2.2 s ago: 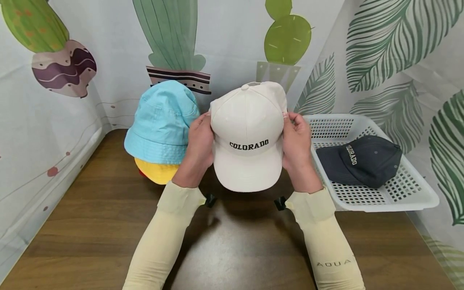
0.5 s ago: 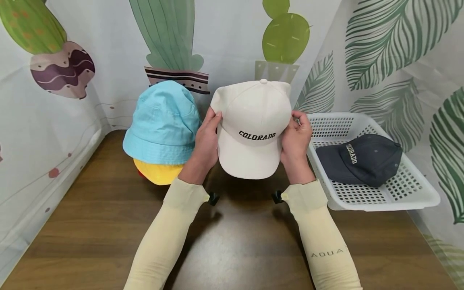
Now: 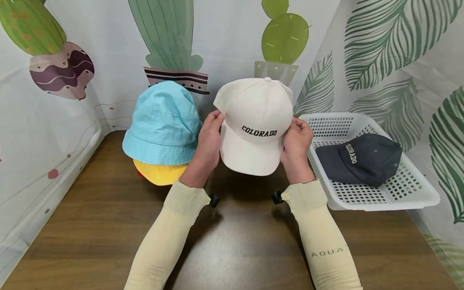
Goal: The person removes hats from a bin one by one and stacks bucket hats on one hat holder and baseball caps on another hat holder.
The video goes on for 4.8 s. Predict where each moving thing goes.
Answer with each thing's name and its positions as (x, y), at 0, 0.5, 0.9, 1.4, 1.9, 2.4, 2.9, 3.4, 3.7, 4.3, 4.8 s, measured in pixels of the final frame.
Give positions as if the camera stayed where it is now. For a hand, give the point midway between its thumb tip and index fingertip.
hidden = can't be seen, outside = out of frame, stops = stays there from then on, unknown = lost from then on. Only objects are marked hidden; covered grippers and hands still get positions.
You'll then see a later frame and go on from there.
left hand: (219, 112) (219, 107) (216, 114) (221, 116) (221, 120) (221, 122) (221, 123) (223, 124) stops
right hand: (284, 118) (290, 110) (281, 119) (279, 123) (276, 128) (275, 130) (276, 129) (281, 128) (281, 126) stops

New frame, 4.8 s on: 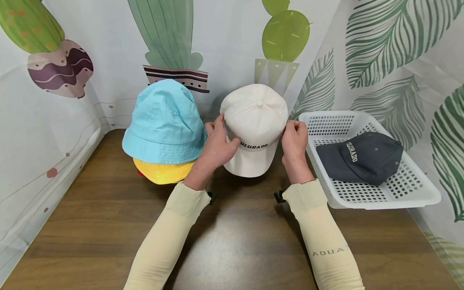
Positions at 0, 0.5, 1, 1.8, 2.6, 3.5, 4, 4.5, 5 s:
left hand: (224, 126) (224, 126) (225, 124) (232, 123) (258, 133) (294, 165) (310, 171) (317, 180) (316, 180)
right hand: (284, 123) (284, 121) (285, 119) (311, 106) (341, 101) (361, 99) (331, 122) (321, 140) (317, 148)

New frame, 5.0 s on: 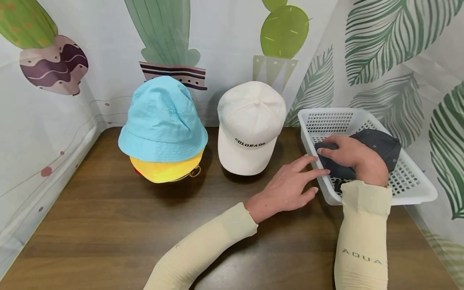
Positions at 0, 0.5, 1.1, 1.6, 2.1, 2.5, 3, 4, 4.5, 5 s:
dark gray Colorado baseball cap: (360, 153) (360, 153) (353, 151) (353, 149) (355, 150) (357, 150) (359, 149) (367, 148) (366, 146) (360, 143)
right hand: (315, 146) (313, 145) (307, 149) (310, 153) (312, 153) (315, 156) (313, 153) (326, 144) (333, 138) (349, 126)

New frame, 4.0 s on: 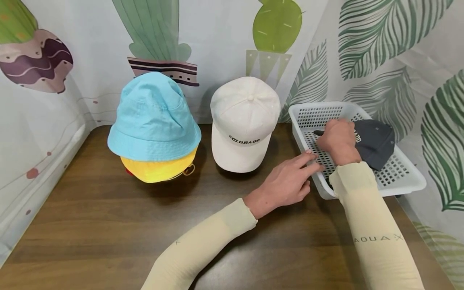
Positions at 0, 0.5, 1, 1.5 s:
dark gray Colorado baseball cap: (362, 143) (363, 143) (355, 139) (335, 126)
right hand: (320, 140) (328, 134) (343, 122) (353, 112)

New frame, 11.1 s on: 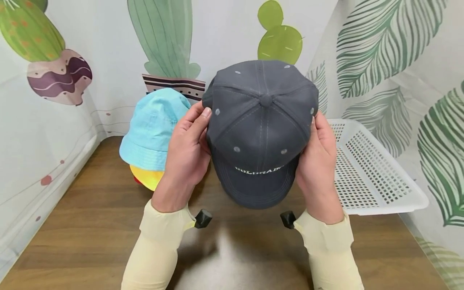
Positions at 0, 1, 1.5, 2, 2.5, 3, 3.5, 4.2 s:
dark gray Colorado baseball cap: (260, 131) (250, 134) (250, 134) (254, 127) (253, 133) (257, 127) (257, 123) (254, 117)
left hand: (209, 106) (208, 110) (211, 113) (212, 105) (220, 113) (219, 121) (221, 120) (216, 116)
right hand: (296, 107) (278, 112) (278, 116) (280, 106) (276, 115) (285, 119) (281, 117) (281, 118)

